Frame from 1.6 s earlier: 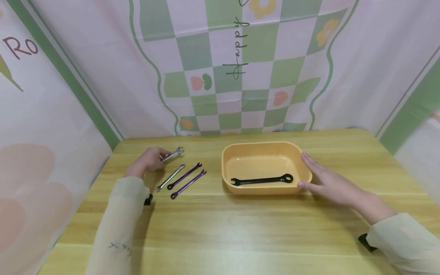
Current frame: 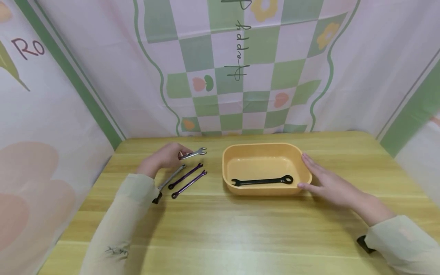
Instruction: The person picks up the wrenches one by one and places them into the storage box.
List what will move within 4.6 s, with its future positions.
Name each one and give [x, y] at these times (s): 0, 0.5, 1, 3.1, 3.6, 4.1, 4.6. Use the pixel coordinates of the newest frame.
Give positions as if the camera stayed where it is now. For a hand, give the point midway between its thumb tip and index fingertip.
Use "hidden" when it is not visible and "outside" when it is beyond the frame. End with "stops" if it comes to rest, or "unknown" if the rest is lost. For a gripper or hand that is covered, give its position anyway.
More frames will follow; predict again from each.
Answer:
large silver open-end wrench: [185, 157] [192, 155] [202, 154] [246, 158] [253, 160] [259, 164] [260, 167]
left hand: [195, 158] [203, 157] [213, 155] [253, 160] [261, 162] [267, 166] [269, 170]

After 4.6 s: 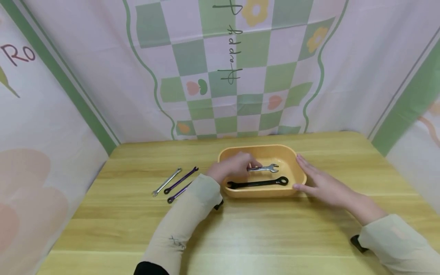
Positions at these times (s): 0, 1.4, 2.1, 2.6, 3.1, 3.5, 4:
large silver open-end wrench: [255, 169] [257, 178] stops

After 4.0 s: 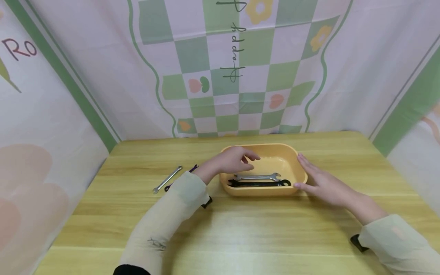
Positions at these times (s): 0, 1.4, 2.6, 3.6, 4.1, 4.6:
left hand: [265, 163] [236, 147] [204, 165] [194, 174] stops

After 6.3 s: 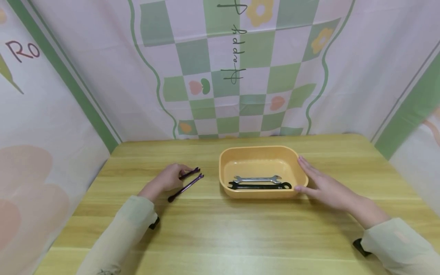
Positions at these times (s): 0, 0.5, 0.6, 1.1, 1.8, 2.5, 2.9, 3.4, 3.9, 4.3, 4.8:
dark purple combination wrench: [181, 178] [180, 176] [180, 176] [181, 175] [186, 175] [188, 173] [190, 171] [195, 170] [203, 169] [213, 168] [223, 167]
left hand: [195, 178] [194, 177] [193, 176] [194, 176] [201, 175] [201, 173] [204, 172] [210, 170] [217, 169] [225, 169] [236, 168]

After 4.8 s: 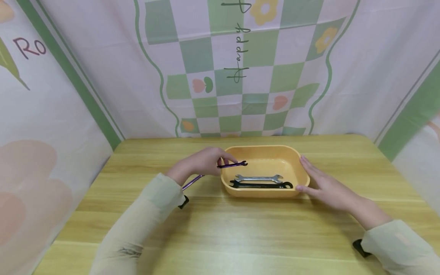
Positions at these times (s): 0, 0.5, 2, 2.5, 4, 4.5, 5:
dark purple combination wrench: [225, 166] [236, 165] [255, 167] [257, 166] [252, 172] stops
left hand: [238, 167] [248, 166] [266, 169] [268, 168] [266, 174] [264, 173] [261, 171]

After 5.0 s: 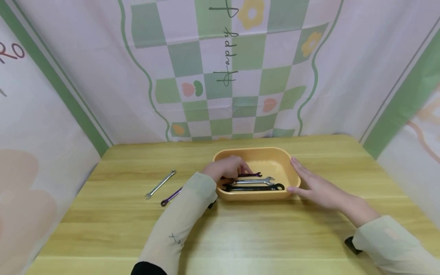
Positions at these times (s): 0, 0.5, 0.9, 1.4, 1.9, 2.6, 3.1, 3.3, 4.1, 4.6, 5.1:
left hand: [253, 173] [252, 174] [252, 174] [254, 175] [257, 171] [249, 161] [231, 154] [221, 153] [196, 158] [192, 167] [183, 172]

